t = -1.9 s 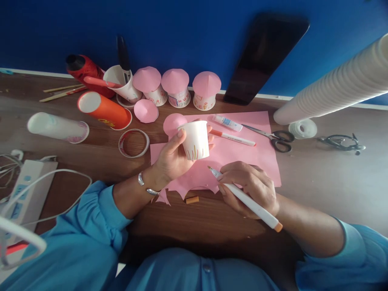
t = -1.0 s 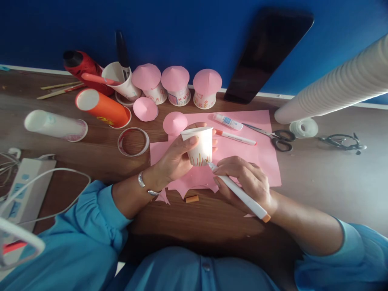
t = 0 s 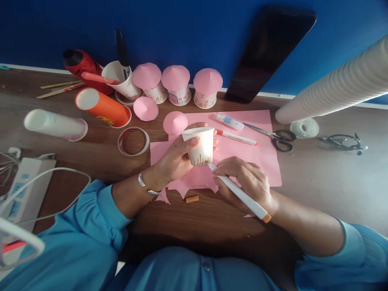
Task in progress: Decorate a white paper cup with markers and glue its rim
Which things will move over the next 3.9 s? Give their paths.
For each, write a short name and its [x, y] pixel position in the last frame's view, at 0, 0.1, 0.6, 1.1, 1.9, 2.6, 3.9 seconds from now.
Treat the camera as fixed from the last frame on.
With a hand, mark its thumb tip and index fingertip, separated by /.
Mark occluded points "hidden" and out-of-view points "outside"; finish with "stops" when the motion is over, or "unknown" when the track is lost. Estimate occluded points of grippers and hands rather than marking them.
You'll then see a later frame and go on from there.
white paper cup with orange strokes: [200, 146] [200, 146] [198, 146] [199, 143] [197, 146] [197, 147] [192, 142]
thick white marker with orange end: [241, 193] [241, 195] [242, 198] [250, 202] [242, 193] [242, 196] [251, 186]
left hand: [200, 135]/[207, 118] [200, 135]/[207, 117] [197, 133]/[208, 123] [191, 127]/[204, 116] [197, 136]/[207, 117] [198, 139]/[207, 118] [185, 126]/[199, 122]
right hand: [217, 173]/[215, 176] [218, 173]/[214, 178] [218, 178]/[214, 183] [223, 182]/[219, 186] [218, 173]/[215, 176] [218, 175]/[216, 181] [225, 171]/[223, 170]

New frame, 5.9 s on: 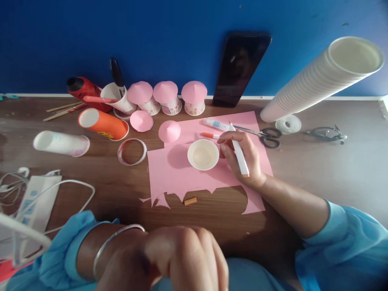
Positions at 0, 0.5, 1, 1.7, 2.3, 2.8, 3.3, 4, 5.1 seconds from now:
white paper cup with orange strokes: [203, 154] [203, 154] [188, 143] [182, 143] [183, 144] [183, 143] [183, 146] stops

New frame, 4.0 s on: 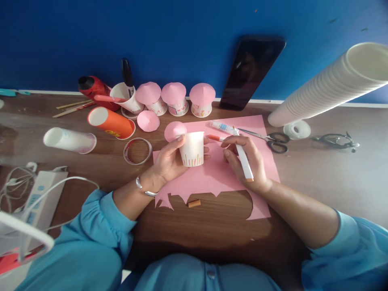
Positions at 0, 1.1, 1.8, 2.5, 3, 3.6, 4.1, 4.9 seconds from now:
white paper cup with orange strokes: [192, 150] [190, 148] [193, 146] [196, 150] [202, 153] stops
thick white marker with orange end: [244, 158] [245, 160] [255, 155] [249, 151] [254, 149] [197, 221] [262, 165] [226, 138]
orange marker cap: [194, 204] [194, 204] [194, 204] [194, 204] [194, 204] [208, 185] [224, 165] [212, 144]
left hand: [186, 134]/[203, 136] [181, 134]/[198, 133] [184, 131]/[200, 129] [191, 137]/[204, 134] [208, 171]/[205, 134] [204, 170]/[202, 141] [181, 135]/[194, 127] [180, 153]/[192, 130]
right hand: [226, 150]/[224, 146] [227, 149]/[221, 143] [231, 148]/[234, 150] [232, 148]/[233, 154] [238, 145]/[230, 139] [194, 214]/[199, 218] [229, 166]/[229, 169] [212, 144]/[210, 143]

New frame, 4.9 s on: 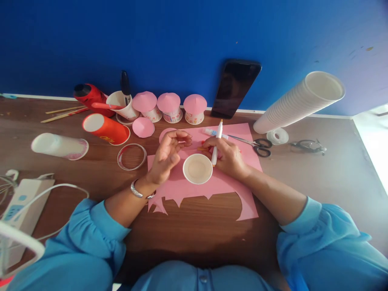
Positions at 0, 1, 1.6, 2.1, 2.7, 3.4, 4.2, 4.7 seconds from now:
white paper cup with orange strokes: [198, 169] [190, 161] [187, 154] [186, 154] [185, 155] [186, 154] stops
thick white marker with orange end: [217, 144] [215, 146] [229, 143] [235, 145] [226, 161] [223, 177] [229, 169] [226, 169]
left hand: [175, 158]/[186, 137] [189, 159]/[198, 141] [184, 153]/[193, 135] [178, 139]/[193, 139] [176, 136]/[193, 138] [179, 140]/[192, 136] [182, 144]/[193, 133] [183, 145]/[193, 132]
right hand: [204, 149]/[203, 149] [210, 151]/[203, 150] [214, 148]/[211, 140] [229, 145]/[220, 143] [216, 163]/[210, 156] [208, 176]/[205, 171] [210, 166]/[210, 162] [209, 166]/[209, 161]

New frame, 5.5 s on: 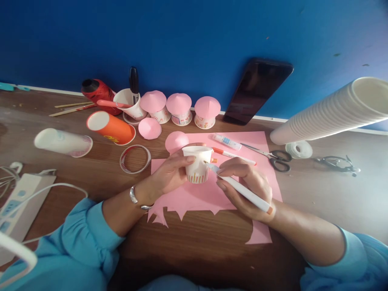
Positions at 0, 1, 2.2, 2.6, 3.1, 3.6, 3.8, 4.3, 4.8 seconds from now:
thick white marker with orange end: [241, 189] [239, 189] [240, 187] [246, 183] [246, 183] [243, 187] [243, 187] [235, 202] [234, 197]
left hand: [196, 156]/[205, 137] [195, 153]/[206, 137] [194, 155]/[207, 148] [192, 154]/[204, 138] [190, 154]/[205, 140] [190, 152]/[205, 139] stops
right hand: [218, 180]/[218, 178] [218, 180]/[218, 179] [219, 177]/[219, 177] [222, 172]/[224, 170] [222, 172]/[223, 170] [221, 176]/[223, 175] [220, 177]/[222, 176] [214, 188]/[211, 184] [214, 181]/[212, 181]

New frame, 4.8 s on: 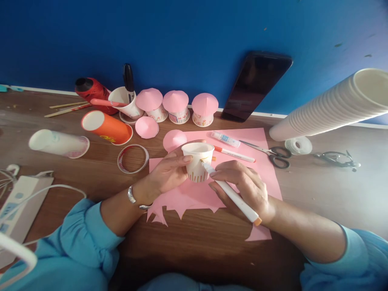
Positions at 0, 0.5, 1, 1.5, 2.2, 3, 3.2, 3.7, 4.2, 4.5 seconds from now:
thick white marker with orange end: [233, 196] [234, 197] [239, 192] [241, 193] [239, 198] stops

